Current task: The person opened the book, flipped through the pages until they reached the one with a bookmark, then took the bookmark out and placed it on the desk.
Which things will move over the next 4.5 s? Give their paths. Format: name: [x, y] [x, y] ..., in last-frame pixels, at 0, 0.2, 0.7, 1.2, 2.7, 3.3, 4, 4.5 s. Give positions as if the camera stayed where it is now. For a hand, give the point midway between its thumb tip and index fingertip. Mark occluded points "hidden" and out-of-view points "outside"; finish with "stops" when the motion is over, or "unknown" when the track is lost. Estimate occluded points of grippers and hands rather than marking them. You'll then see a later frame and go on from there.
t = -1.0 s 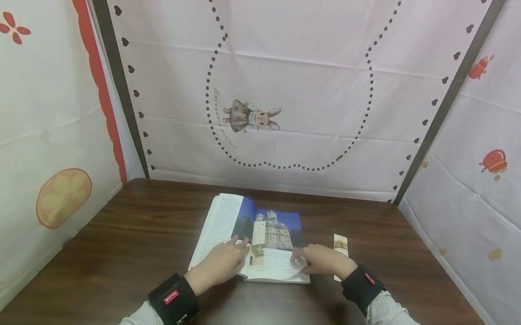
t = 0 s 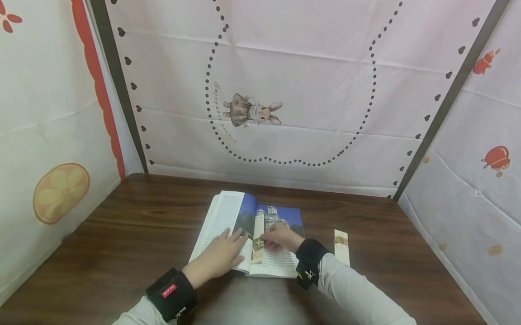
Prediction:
cream paper bookmark: [258, 237] [260, 238] [320, 239] [331, 249] stops
left hand: [237, 244] [236, 244] [236, 243] [237, 242] [238, 244] [237, 247] [248, 256] [242, 249]
right hand: [253, 239] [256, 239] [315, 240] [326, 252] [283, 262] [283, 265] [275, 241] [275, 228]

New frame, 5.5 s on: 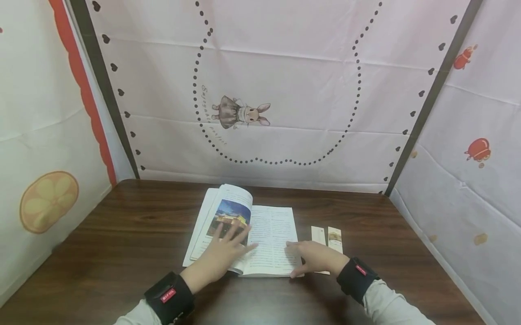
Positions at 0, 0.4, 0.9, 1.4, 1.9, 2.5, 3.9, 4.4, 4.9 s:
left hand: [234, 245] [231, 247] [243, 252] [235, 246] [214, 219] [228, 249] [234, 259] [227, 237] [233, 251]
right hand: [277, 260] [281, 255] [275, 236] [271, 223] [276, 258] [277, 261] [270, 227] [278, 246] [276, 262]

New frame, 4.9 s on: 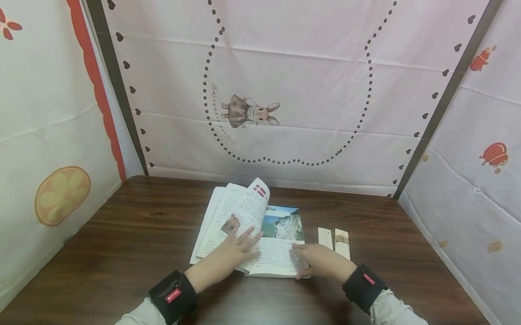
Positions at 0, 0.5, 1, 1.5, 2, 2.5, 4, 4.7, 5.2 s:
left hand: [240, 250] [237, 251] [244, 258] [244, 254] [242, 242] [239, 230] [246, 259] [237, 229] [239, 241]
right hand: [283, 262] [285, 263] [283, 245] [278, 239] [284, 256] [285, 268] [269, 235] [278, 259] [278, 262]

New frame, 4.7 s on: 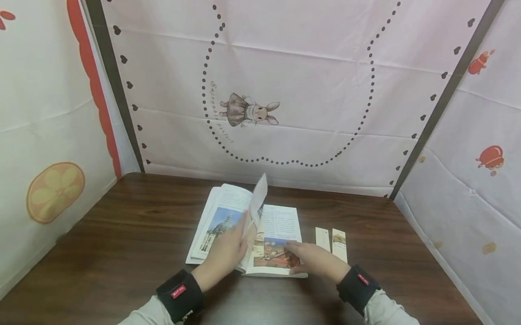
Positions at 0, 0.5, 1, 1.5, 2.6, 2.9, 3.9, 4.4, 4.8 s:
cream paper bookmark: [259, 240] [259, 240] [259, 240] [255, 235] [310, 241] [311, 247] [313, 243] stops
left hand: [235, 229] [238, 241] [235, 252] [230, 254] [230, 255] unknown
right hand: [276, 258] [276, 262] [265, 240] [247, 234] [305, 244] [307, 249] [275, 259] [281, 251] [273, 235]

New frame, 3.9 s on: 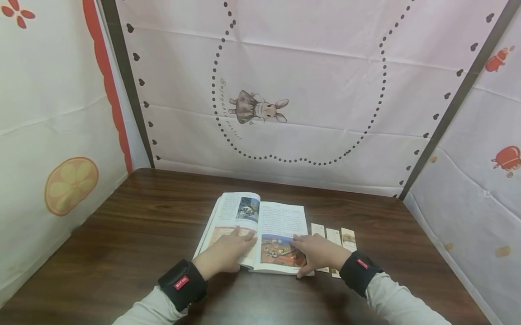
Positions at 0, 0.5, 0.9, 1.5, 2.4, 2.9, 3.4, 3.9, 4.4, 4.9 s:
left hand: [238, 251] [247, 251] [251, 248] [244, 235] [243, 246] [246, 250] [252, 251] [246, 241] [232, 216] [237, 252]
right hand: [282, 257] [288, 248] [281, 233] [279, 220] [284, 263] [288, 258] [279, 237] [281, 227] [290, 257] [290, 259]

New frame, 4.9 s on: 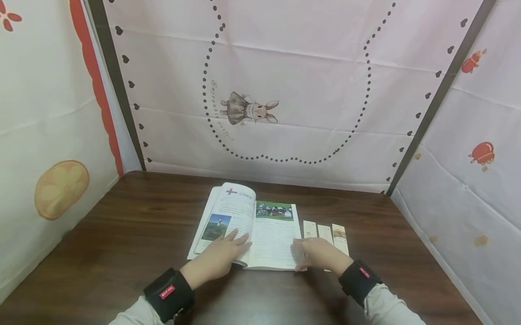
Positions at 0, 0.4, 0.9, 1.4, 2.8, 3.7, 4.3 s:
left hand: [231, 250] [235, 247] [238, 248] [244, 253] [238, 246] [246, 254] [244, 243]
right hand: [282, 255] [283, 256] [283, 257] [283, 242] [280, 255] [279, 230] [273, 220]

